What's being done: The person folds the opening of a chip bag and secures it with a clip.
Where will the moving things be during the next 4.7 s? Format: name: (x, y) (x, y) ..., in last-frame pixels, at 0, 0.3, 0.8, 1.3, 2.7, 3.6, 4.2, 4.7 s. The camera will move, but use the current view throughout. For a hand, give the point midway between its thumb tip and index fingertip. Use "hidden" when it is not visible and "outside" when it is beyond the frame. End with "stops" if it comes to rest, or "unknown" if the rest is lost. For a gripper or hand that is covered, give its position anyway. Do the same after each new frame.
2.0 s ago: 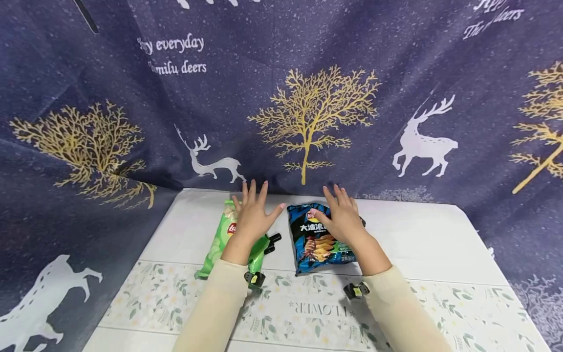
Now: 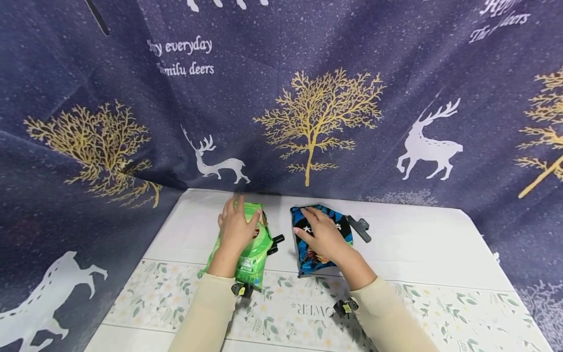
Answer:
left hand: (248, 203) (243, 206) (238, 210) (236, 212) stops
right hand: (297, 220) (293, 224) (285, 229) (280, 234) (266, 241) (268, 241) (268, 238) (270, 236)

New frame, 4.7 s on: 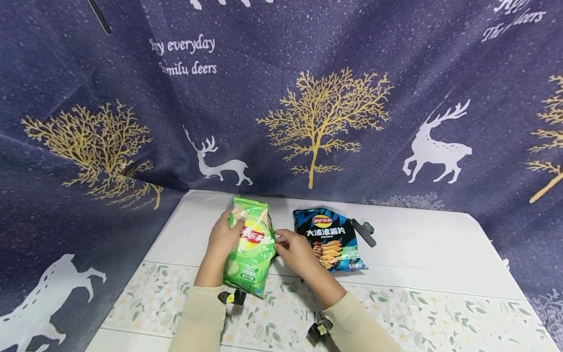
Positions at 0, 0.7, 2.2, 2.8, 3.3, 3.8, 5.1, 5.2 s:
left hand: (234, 214) (229, 206) (248, 201) (258, 201) stops
right hand: (272, 239) (272, 238) (274, 234) (275, 233) (276, 236) (282, 230) (271, 236) (271, 236)

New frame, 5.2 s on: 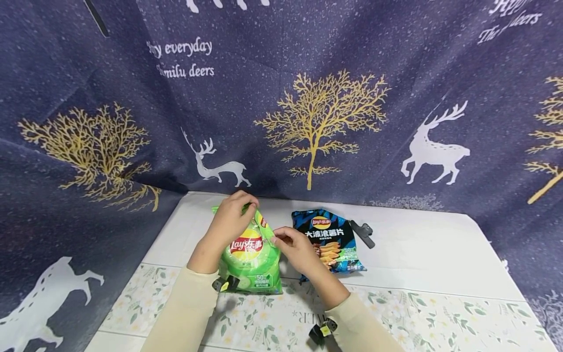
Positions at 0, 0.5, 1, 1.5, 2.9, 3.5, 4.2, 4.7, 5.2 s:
right hand: (269, 238) (270, 239) (270, 239) (272, 236) (271, 247) (267, 248) (266, 254) (269, 252) (266, 248)

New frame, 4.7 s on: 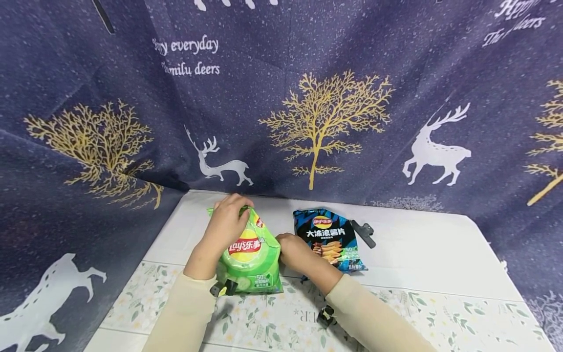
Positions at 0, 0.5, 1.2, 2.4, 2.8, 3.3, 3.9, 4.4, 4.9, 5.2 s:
black bag clip: hidden hidden hidden (274, 230) (279, 225) (282, 220) (280, 224) stops
left hand: (250, 209) (250, 209) (250, 209) (252, 209) (254, 208) (258, 208) (259, 208) stops
right hand: (271, 251) (268, 246) (266, 243) (275, 228) (282, 220) (286, 217) (285, 222) stops

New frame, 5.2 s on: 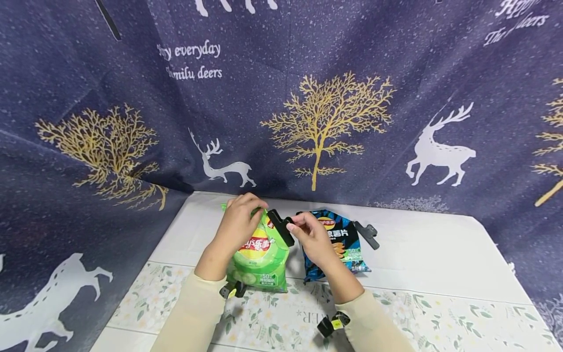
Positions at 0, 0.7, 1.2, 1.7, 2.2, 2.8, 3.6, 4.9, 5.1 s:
left hand: (264, 210) (265, 210) (265, 209) (264, 209) (263, 208) (247, 199) (226, 197) (237, 209) (242, 211)

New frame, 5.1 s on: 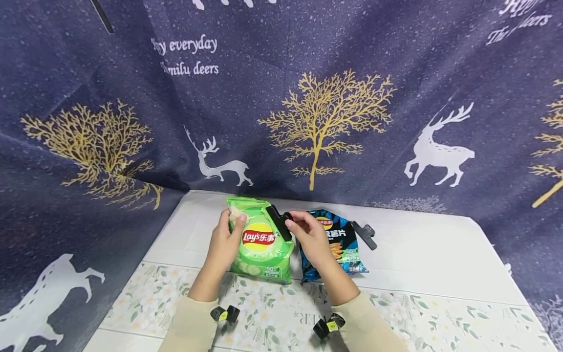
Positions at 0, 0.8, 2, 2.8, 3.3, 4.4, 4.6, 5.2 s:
right hand: (286, 219) (289, 216) (290, 220) (282, 230) (278, 238) (270, 249) (270, 250) (271, 240)

